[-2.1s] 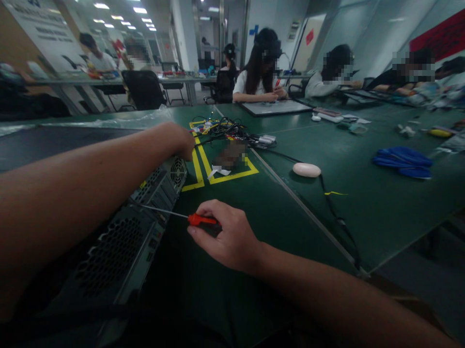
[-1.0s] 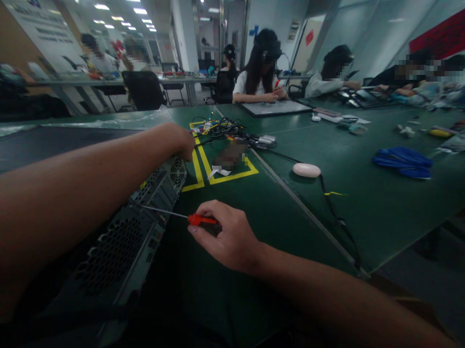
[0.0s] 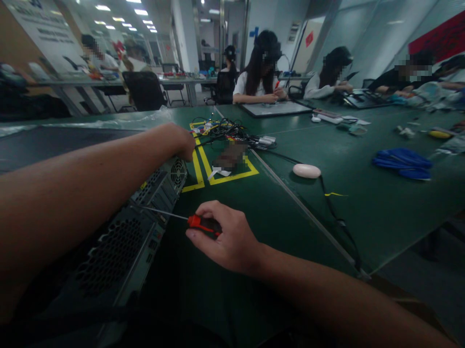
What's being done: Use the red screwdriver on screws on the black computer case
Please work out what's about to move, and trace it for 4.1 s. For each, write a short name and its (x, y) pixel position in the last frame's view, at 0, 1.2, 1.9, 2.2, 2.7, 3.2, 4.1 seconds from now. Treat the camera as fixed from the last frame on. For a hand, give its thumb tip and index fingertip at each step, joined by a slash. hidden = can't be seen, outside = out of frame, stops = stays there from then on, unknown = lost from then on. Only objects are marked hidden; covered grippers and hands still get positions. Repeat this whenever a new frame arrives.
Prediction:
right hand: (183, 235)/(188, 221) (184, 230)/(189, 223) (189, 224)/(187, 223) (185, 232)/(188, 223) stops

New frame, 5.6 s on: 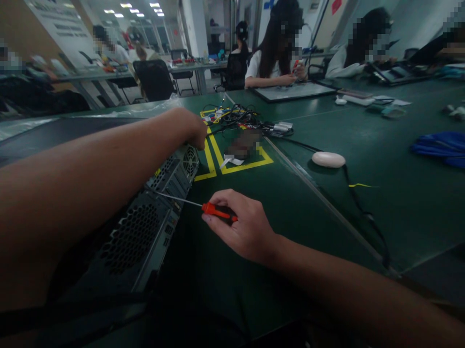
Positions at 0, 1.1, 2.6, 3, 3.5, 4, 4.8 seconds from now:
right hand: (199, 216)/(203, 211) (196, 222)/(201, 208) (199, 217)/(203, 212) (198, 217)/(202, 211) (198, 221)/(197, 203) (199, 217)/(201, 211) (198, 216)/(201, 211)

